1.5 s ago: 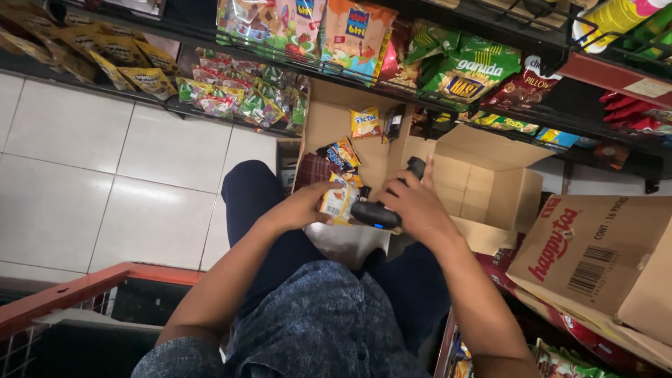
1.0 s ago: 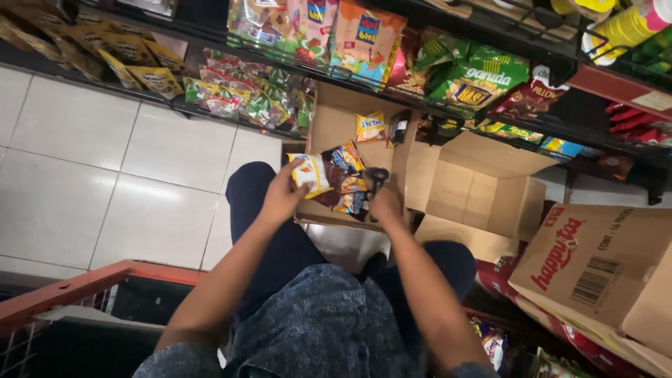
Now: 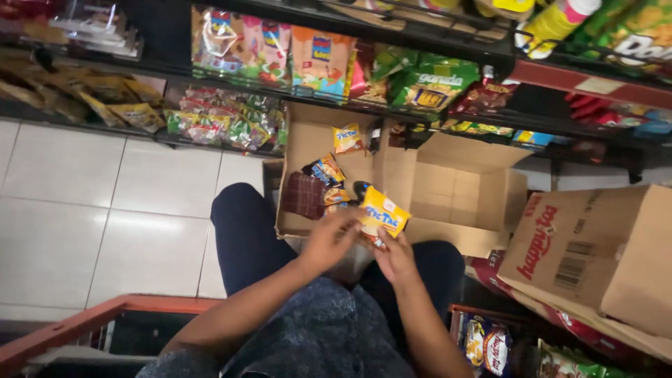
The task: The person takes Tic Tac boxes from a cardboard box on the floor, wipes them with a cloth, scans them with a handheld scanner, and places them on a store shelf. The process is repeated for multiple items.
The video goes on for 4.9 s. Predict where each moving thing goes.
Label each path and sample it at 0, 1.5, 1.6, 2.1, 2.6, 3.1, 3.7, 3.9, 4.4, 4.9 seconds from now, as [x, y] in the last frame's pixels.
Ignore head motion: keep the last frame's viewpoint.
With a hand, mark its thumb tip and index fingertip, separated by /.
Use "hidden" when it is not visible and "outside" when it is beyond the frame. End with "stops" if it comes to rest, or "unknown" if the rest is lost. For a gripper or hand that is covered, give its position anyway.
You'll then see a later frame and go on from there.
yellow Tic Tac packet: [382, 217] outside outside outside outside outside hidden hidden hidden hidden
left hand: [358, 232]/[364, 212] outside outside outside outside outside [333, 236]/[337, 234] [328, 235]/[330, 229] [288, 205]/[275, 187] [285, 204]/[275, 190]
right hand: [382, 229]/[374, 217] [500, 195]/[498, 184] [495, 195]/[493, 184] [489, 183]/[485, 176] [491, 189]/[489, 182] [499, 196]/[495, 185] [379, 244]/[372, 240] [365, 228]/[363, 221] [357, 174]/[354, 171] [353, 157]/[349, 159]

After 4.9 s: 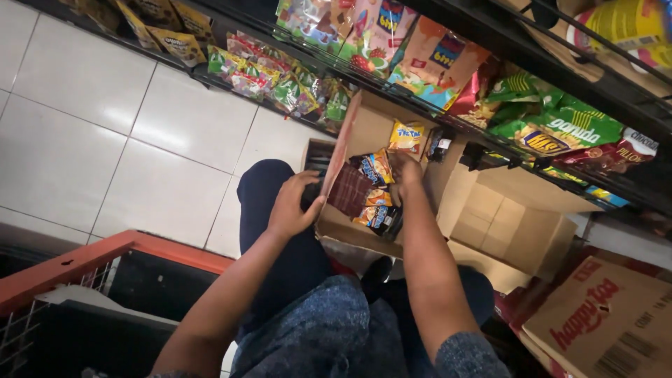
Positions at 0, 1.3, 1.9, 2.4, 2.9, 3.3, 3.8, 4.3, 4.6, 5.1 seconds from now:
yellow Tic Tac packet: [407, 138] [319, 190] [333, 208] [379, 229] [383, 229] [372, 222] [371, 223] [372, 209] [387, 228] [356, 222]
maroon plaid cloth: [350, 189] [355, 177] [376, 198] [387, 254] [388, 251] [420, 228] [393, 227] [424, 254] [410, 253] [380, 225]
left hand: [323, 198]/[315, 180] [311, 177]/[314, 176] [328, 197]/[331, 191] [381, 229]/[380, 213] [386, 221]/[389, 213] [378, 214]/[381, 212] [378, 204]/[399, 209] [356, 182]/[368, 187] [388, 210]/[386, 211] [364, 207]/[391, 217]
right hand: [400, 152]/[394, 152] [357, 181]/[370, 180] [383, 200]/[392, 191] [405, 236]/[404, 221] [404, 228]/[401, 218] [421, 232]/[446, 213] [383, 248]/[396, 219] [431, 257]/[418, 250] [419, 253]/[415, 237] [364, 249]/[380, 217]

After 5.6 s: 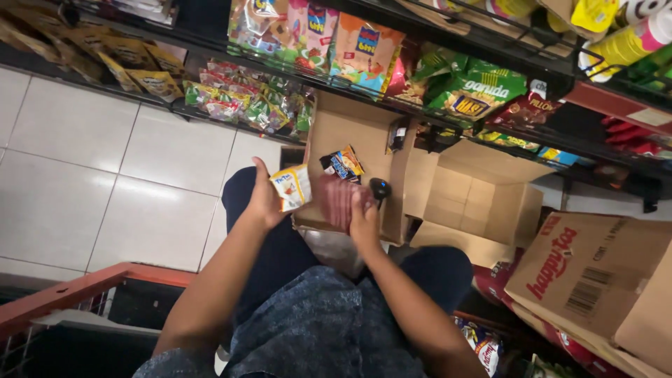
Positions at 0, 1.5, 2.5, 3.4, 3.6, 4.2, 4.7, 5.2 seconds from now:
yellow Tic Tac packet: [292, 188] [319, 182] [334, 180] [332, 179] [332, 179] [349, 195] [348, 204] [313, 167]
black handheld barcode scanner: [380, 189] [371, 211] [353, 227] [361, 225] [363, 225] [387, 224] [376, 228] [382, 182]
maroon plaid cloth: [340, 201] hidden hidden hidden hidden [312, 188] stops
left hand: [255, 160]/[304, 167] [312, 175]/[323, 179] [324, 173]/[339, 175] [333, 212]/[321, 160] [331, 211]/[321, 165] [334, 205]/[338, 183] [335, 212]/[337, 193] [302, 182]/[303, 167]
right hand: [352, 196]/[346, 192] [367, 239]/[375, 217] [354, 252]/[364, 224] [356, 244]/[361, 232] [357, 244]/[361, 231] [405, 234]/[393, 210] [396, 235]/[381, 215] [376, 198]/[386, 184]

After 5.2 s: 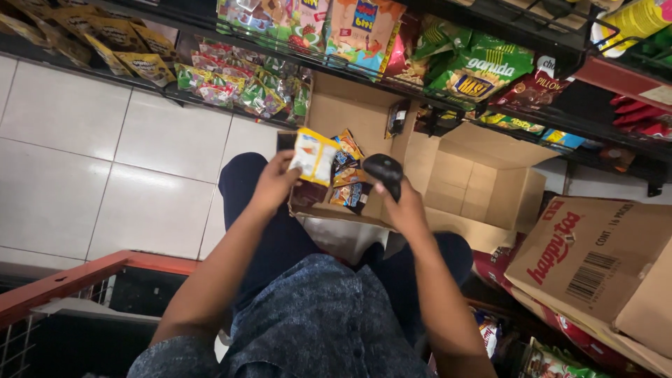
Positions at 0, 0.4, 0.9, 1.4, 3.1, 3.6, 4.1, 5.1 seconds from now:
yellow Tic Tac packet: [314, 158] [317, 171] [333, 181] [414, 189] outside outside outside hidden
left hand: [303, 173]/[304, 158] [306, 188]/[303, 159] [321, 202]/[320, 164] [395, 199]/[399, 167] outside outside outside [327, 255]/[327, 256]
right hand: [379, 189]/[388, 174] [367, 174]/[377, 173] [366, 184]/[378, 175] [422, 194]/[412, 180] unknown

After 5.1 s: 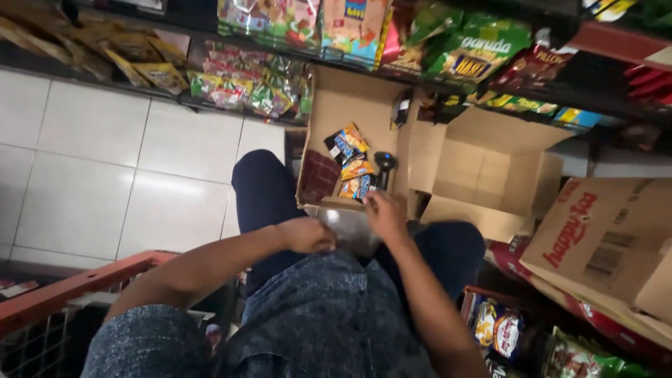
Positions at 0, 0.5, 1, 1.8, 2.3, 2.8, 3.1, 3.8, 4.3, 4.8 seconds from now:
maroon plaid cloth: [318, 176] [318, 176] [318, 176] [327, 170] [341, 164] [363, 209] [363, 184] [404, 206] [368, 191] [315, 183]
black and orange Tic Tac packet: [358, 169] [358, 169] [344, 171] [286, 160] [285, 159] [306, 169] [344, 198] [345, 178] [347, 197] [314, 168]
left hand: [329, 252]/[329, 253] [338, 237]/[329, 233] [324, 167]/[324, 193] [282, 160]/[282, 155] [282, 161]/[283, 156] [305, 170]/[301, 157] [332, 178]/[348, 183] [323, 159]/[335, 158] [339, 182]/[361, 183] [302, 157]/[331, 164]
right hand: [365, 200]/[367, 196] [367, 191]/[364, 176] [348, 195]/[356, 178] [317, 196]/[314, 193] [369, 181]/[360, 178] [375, 212]/[377, 188] [373, 202]/[373, 170] [414, 209]/[411, 198] [374, 206]/[380, 190] [336, 202]/[336, 179]

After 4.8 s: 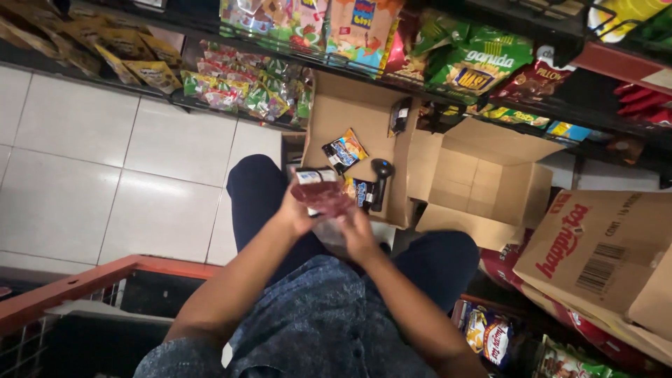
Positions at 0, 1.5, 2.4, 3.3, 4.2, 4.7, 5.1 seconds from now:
black handheld barcode scanner: [382, 169] [382, 155] [356, 212] [369, 210] [365, 217] [338, 248] [339, 252]
maroon plaid cloth: [322, 197] [311, 168] stops
black and orange Tic Tac packet: [316, 181] [292, 178] [327, 170] [333, 195] [337, 196] [345, 185] [343, 186]
left hand: [305, 170]/[334, 178] [282, 165]/[296, 166] [312, 164]/[323, 158] [326, 177]/[338, 184] [334, 191]/[343, 190] [331, 176]/[348, 176] [331, 176]/[348, 178]
right hand: [340, 216]/[340, 193] [371, 179]/[379, 170] [348, 237]/[352, 226] [386, 224]/[380, 194] [383, 230]/[368, 208] [349, 255]/[344, 238] [351, 261]/[343, 240]

